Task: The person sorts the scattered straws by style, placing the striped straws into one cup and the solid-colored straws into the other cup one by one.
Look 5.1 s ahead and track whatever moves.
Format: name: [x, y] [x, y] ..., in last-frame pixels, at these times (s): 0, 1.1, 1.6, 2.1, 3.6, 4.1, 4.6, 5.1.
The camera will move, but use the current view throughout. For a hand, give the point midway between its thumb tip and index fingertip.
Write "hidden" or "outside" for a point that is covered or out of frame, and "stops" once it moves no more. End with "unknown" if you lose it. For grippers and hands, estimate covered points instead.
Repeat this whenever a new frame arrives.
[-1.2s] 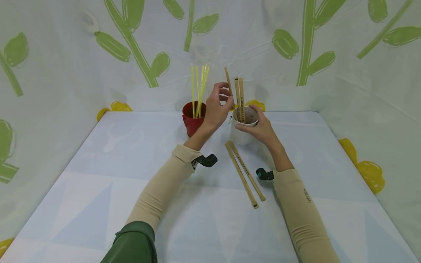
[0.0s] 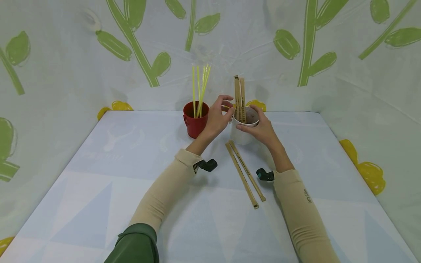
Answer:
brown paper-wrapped straw: [241, 175] [241, 175] [241, 175] [241, 175] [236, 177] [217, 174] stops
left hand: [232, 103] [230, 133] [233, 143] [236, 150] [231, 152] [222, 159] stops

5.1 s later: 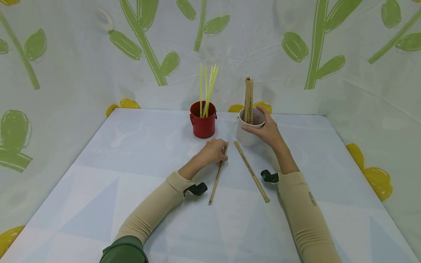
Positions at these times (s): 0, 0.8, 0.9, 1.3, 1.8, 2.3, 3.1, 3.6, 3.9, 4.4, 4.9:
brown paper-wrapped straw: [219, 172] [216, 172] [216, 172] [216, 170] [214, 166] [212, 162] [222, 152] [227, 140] [230, 128] [235, 104] [235, 90]
left hand: [226, 157] [227, 152] [228, 152] [227, 152] [225, 151] [224, 144] [228, 133] [226, 122] [228, 111] [232, 88] [232, 76]

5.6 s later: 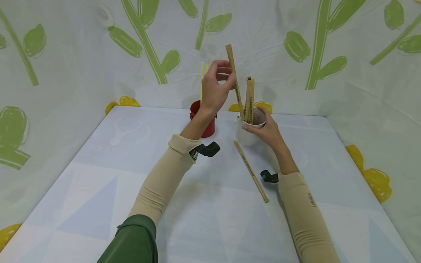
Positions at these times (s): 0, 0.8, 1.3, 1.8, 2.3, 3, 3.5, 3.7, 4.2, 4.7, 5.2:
brown paper-wrapped straw: [236, 83] [242, 103] stops
left hand: [232, 68] [240, 90] [241, 96] [240, 99] [236, 106] [233, 125] [239, 136] [241, 144] [243, 150] [244, 156] [243, 155]

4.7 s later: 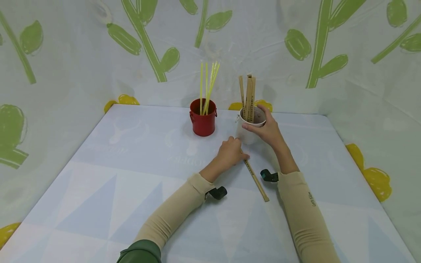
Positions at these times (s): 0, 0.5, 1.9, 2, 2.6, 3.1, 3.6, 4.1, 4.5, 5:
brown paper-wrapped straw: [251, 171] [252, 172] [225, 170] [225, 170] [222, 168] [226, 159] [230, 148] [237, 134] [243, 102] [250, 77]
left hand: [244, 155] [243, 155] [232, 152] [231, 152] [230, 152] [232, 140] [232, 127] [236, 110] [241, 80] [249, 58]

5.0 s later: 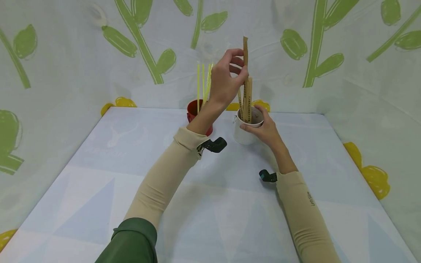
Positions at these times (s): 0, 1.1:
brown paper-wrapped straw: [246, 77] [247, 106]
left hand: [244, 59] [249, 93]

